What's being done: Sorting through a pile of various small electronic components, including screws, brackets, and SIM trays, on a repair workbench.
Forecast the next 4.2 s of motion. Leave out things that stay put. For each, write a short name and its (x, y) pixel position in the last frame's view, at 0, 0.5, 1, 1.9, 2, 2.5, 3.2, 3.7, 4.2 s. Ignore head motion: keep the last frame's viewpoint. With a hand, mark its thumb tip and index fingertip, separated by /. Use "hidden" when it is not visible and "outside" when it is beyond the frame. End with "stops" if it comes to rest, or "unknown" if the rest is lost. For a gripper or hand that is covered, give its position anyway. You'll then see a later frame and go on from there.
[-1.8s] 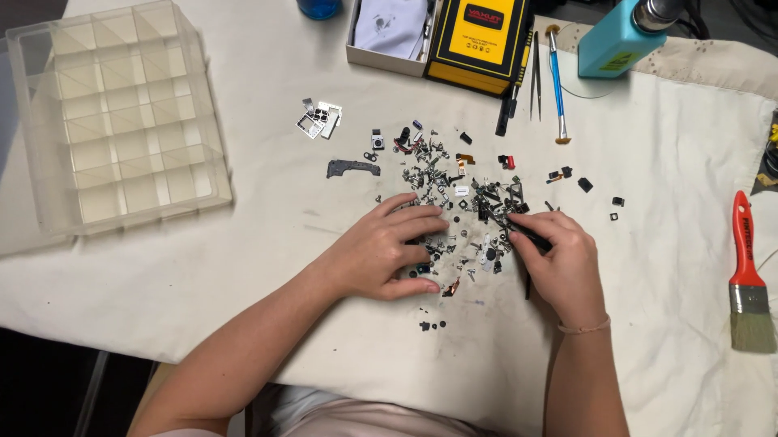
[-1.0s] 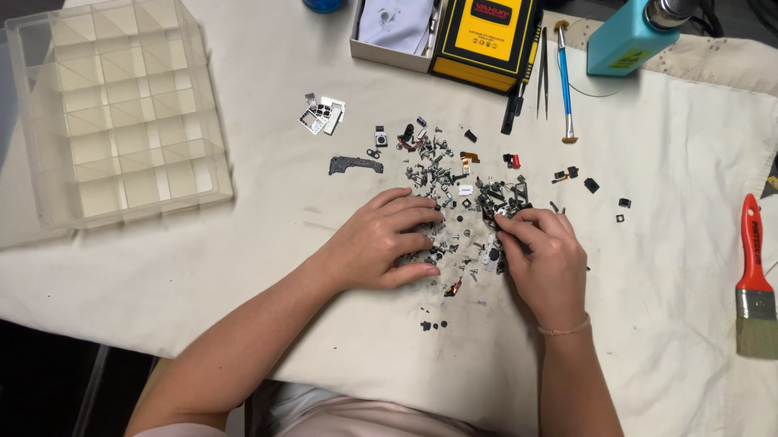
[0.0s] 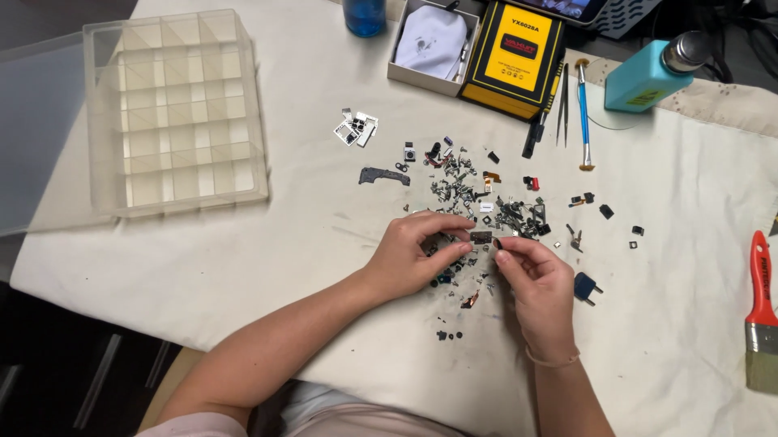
black curved tweezers: (508, 252) (519, 261) (552, 234) (524, 255) (529, 251) (588, 241) (572, 242) (590, 239) (571, 241)
silver SIM tray: hidden hidden hidden hidden (544, 215) (544, 215) (556, 212) (566, 212) (541, 225)
small metal shield plate: (480, 237) (377, 138) hidden hidden hidden hidden hidden hidden hidden
pile of screws and small parts: (477, 225) (477, 225) (469, 226) (478, 234) (479, 235) (460, 233) stops
left hand: (469, 247)/(474, 223) (370, 147)/(373, 142) (470, 250)/(476, 191) (486, 295)/(499, 235) (485, 300)/(498, 239) (441, 224)/(447, 223) (374, 182)/(376, 181) (298, 128)/(304, 130) (287, 120)/(292, 122)
right hand: (499, 255)/(501, 239) (503, 251)/(506, 240) (558, 239)/(550, 217) (519, 256)/(504, 236) (531, 253)/(518, 231) (588, 247)/(589, 224) (574, 246)/(566, 225) (590, 238)/(582, 222) (565, 240)/(559, 222)

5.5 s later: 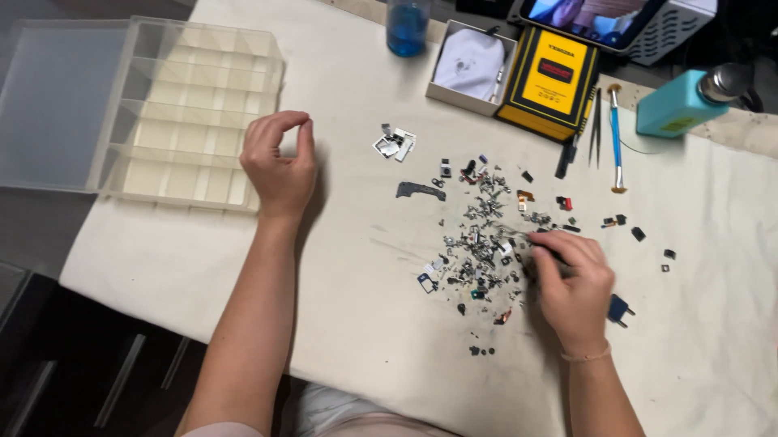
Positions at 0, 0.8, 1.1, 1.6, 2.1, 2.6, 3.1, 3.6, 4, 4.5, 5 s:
black curved tweezers: (545, 250) (485, 192) (542, 210) (533, 219) (544, 213) (537, 222) (541, 223) (537, 226) (533, 224) (568, 206) (477, 213)
silver SIM tray: (511, 232) (350, 192) stops
small dark module with flex connector: hidden hidden hidden hidden hidden (496, 217) (494, 222) (490, 214) (496, 212) (535, 196) (536, 196)
left hand: (304, 121)/(306, 121) (340, 128)/(342, 127) (387, 159)/(389, 154) (424, 160)/(421, 153) (448, 166)/(454, 163) (487, 213)/(495, 204) (488, 218)/(499, 206) (488, 226)/(493, 183) (484, 212)/(485, 171) (410, 183)/(411, 151) (311, 142)/(312, 157)
right hand: (537, 247)/(532, 237) (480, 195)/(475, 175) (535, 210)/(533, 188) (523, 220)/(515, 200) (518, 214)/(526, 188) (507, 221)/(505, 220) (510, 225)/(506, 219) (504, 228)/(505, 219) (504, 219)/(507, 214) (549, 199)/(563, 179) (477, 218)/(478, 185)

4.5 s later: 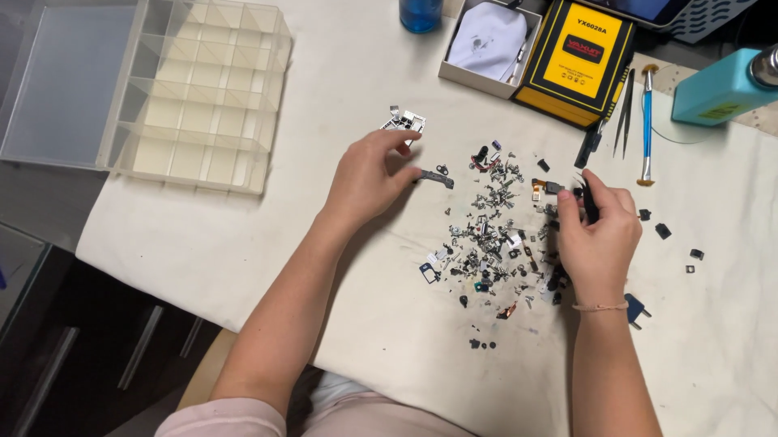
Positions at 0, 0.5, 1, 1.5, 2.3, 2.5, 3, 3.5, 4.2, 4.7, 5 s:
black curved tweezers: (588, 202) (488, 205) (465, 195) (465, 195) (374, 200) (378, 206) (384, 220) (396, 214) (574, 218) (591, 231) (588, 237)
long dark gray plastic bracket: (433, 176) (433, 176) (418, 176) (426, 174) (340, 194) (346, 194) stops
left hand: (418, 171)/(421, 137) (318, 125)/(319, 141) (313, 103)/(325, 122) (308, 98)/(323, 118) (299, 92)/(317, 112) (301, 92)/(318, 111) (303, 94)/(319, 112) (305, 96)/(320, 116) (305, 99)/(322, 124) stops
right hand: (568, 192)/(585, 171) (488, 210)/(490, 176) (469, 201)/(461, 179) (468, 200)/(455, 185) (387, 205)/(372, 198) (395, 209)/(377, 199) (391, 224)/(373, 215) (407, 217)/(389, 205) (581, 234)/(586, 218) (593, 236)/(592, 225) (589, 241)/(586, 234)

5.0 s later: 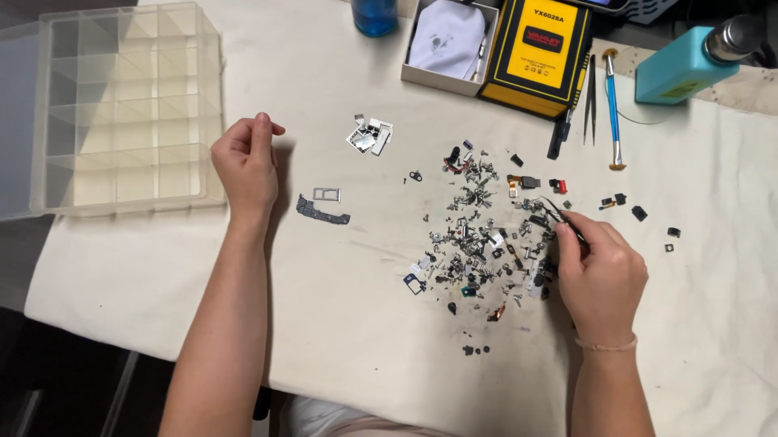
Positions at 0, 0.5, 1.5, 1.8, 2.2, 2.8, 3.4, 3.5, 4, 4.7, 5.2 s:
black curved tweezers: (565, 223) (547, 229) (559, 230) (557, 224) (559, 229) (560, 229) (539, 237) (523, 244) (553, 249) (544, 252) (534, 249)
right hand: (566, 227)/(563, 220) (542, 230)/(546, 215) (555, 224)/(550, 217) (554, 226)/(550, 215) (556, 229)/(554, 217) (557, 231)/(554, 220) (528, 234)/(525, 223) (515, 242)/(513, 231) (543, 251)/(540, 242) (536, 254)/(531, 247) (530, 252)/(524, 240)

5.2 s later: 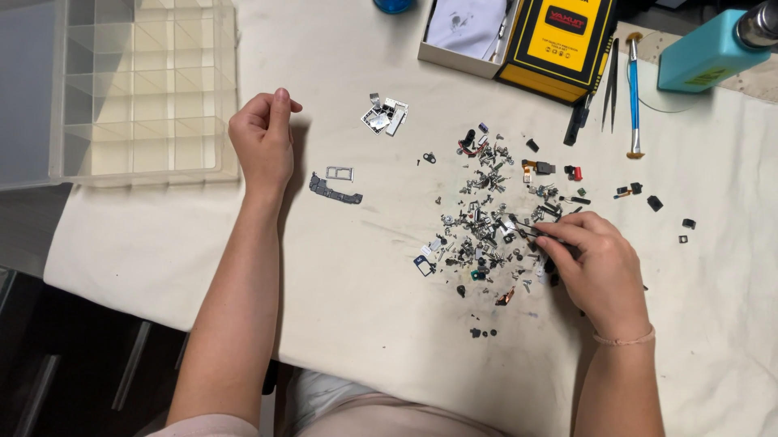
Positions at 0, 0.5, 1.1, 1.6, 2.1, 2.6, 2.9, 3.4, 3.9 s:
black curved tweezers: (547, 237) (550, 238) (557, 223) (370, 183) (579, 284) (573, 289) (574, 288) (379, 225) (442, 209)
small white labeled plate: (508, 225) (511, 232) (525, 210) (340, 181) (344, 186) stops
narrow silver metal bracket: hidden hidden hidden hidden (550, 265) (543, 261) (548, 256) (345, 210) (325, 196)
right hand: (543, 239)/(537, 228) (550, 243)/(542, 230) (558, 226)/(552, 220) (370, 185)/(369, 180) (565, 283)/(570, 272) (564, 286)/(558, 284) (568, 285)/(566, 282) (372, 226)/(368, 218) (436, 209)/(431, 194)

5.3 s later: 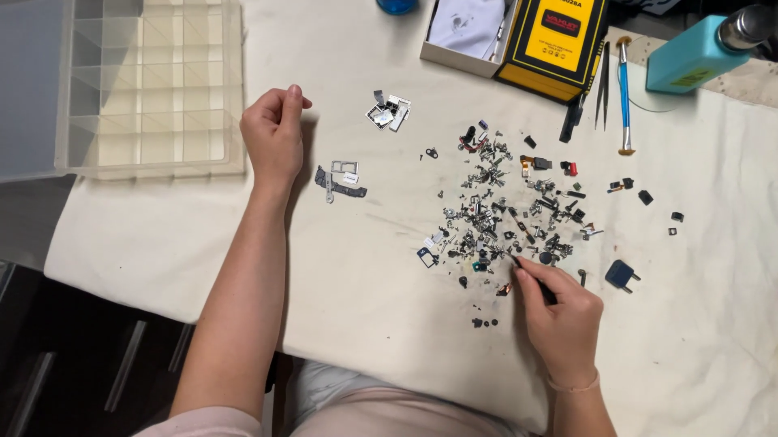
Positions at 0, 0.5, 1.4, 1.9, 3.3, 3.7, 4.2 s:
black curved tweezers: (531, 278) (506, 272) (511, 269) (523, 276) (448, 275) stops
tiny silver metal cover: hidden hidden (490, 249) (496, 256) (358, 165) stops
right hand: (522, 273)/(520, 259) (500, 270)/(500, 252) (505, 270)/(505, 256) (511, 270)/(508, 261) (441, 276)/(439, 259) (442, 276)/(440, 264) (445, 276)/(440, 269)

